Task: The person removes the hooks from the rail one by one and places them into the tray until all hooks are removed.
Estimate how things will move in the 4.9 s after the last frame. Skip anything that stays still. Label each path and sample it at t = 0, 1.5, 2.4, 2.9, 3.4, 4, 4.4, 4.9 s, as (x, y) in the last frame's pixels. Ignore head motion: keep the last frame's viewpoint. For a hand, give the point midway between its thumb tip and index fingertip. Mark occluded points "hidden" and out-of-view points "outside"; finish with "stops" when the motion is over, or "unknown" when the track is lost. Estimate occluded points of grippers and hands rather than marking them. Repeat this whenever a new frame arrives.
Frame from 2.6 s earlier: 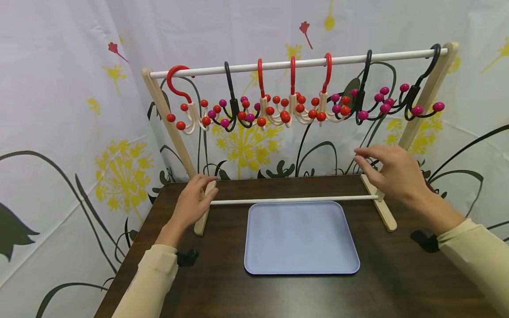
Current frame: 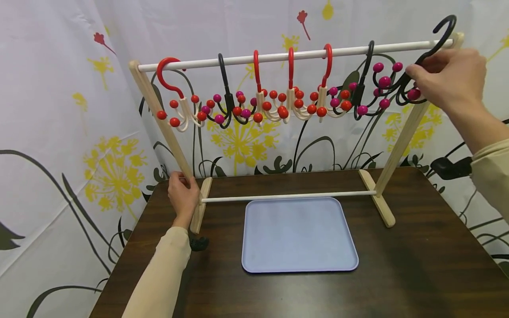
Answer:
black hook with magenta balls: (406, 78) (354, 196) (332, 207) stops
right hand: (406, 67) (344, 193) (321, 201) (319, 200) (323, 201) (348, 181) (370, 126) (354, 83)

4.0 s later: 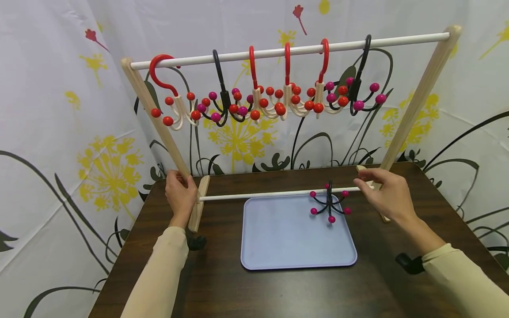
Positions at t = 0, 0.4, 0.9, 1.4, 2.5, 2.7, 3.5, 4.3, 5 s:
black hook with magenta balls: (355, 87) (355, 87) (355, 87) (354, 85) (374, 78) (381, 76) (373, 171) (350, 231) (349, 233)
right hand: (346, 177) (367, 122) (351, 78) (342, 85) (358, 76) (366, 75) (361, 174) (337, 231) (338, 228)

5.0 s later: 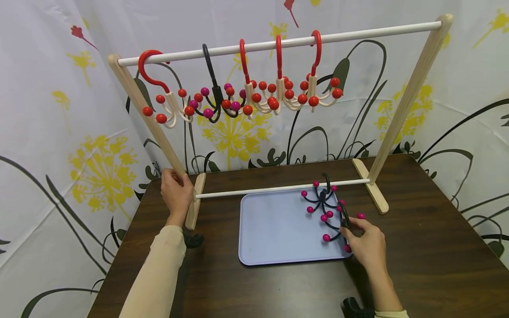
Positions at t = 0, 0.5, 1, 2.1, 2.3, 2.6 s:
right hand: (334, 222) (336, 223) (347, 220) (322, 88) (310, 79) (299, 81)

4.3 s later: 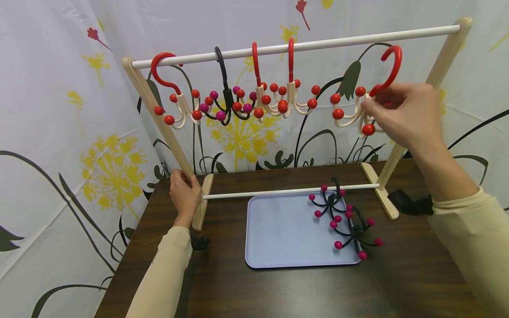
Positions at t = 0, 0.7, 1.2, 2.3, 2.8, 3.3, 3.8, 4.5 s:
red and cream hook with red balls: (366, 104) (302, 192) (302, 193) (307, 202) stops
right hand: (354, 100) (289, 188) (288, 191) (294, 197) (298, 197) (306, 187) (305, 97) (278, 88)

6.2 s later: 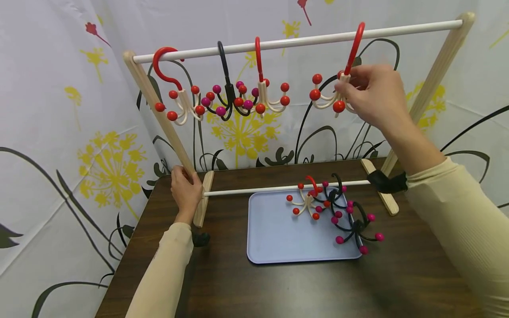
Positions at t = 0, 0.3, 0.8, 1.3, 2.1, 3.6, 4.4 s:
red and cream hook with red balls: (344, 83) (355, 126) (338, 206) (328, 233) (329, 231) (330, 230) (327, 233)
right hand: (326, 84) (338, 124) (325, 206) (312, 230) (316, 228) (320, 225) (314, 189)

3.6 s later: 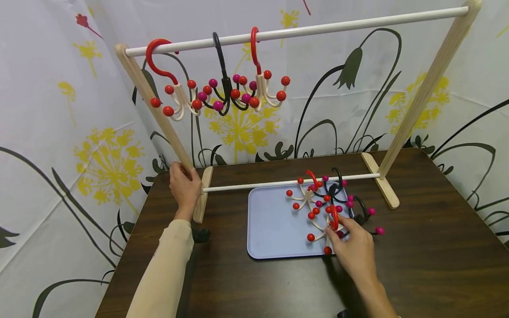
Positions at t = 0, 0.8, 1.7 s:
right hand: (321, 221) (314, 185) (250, 72)

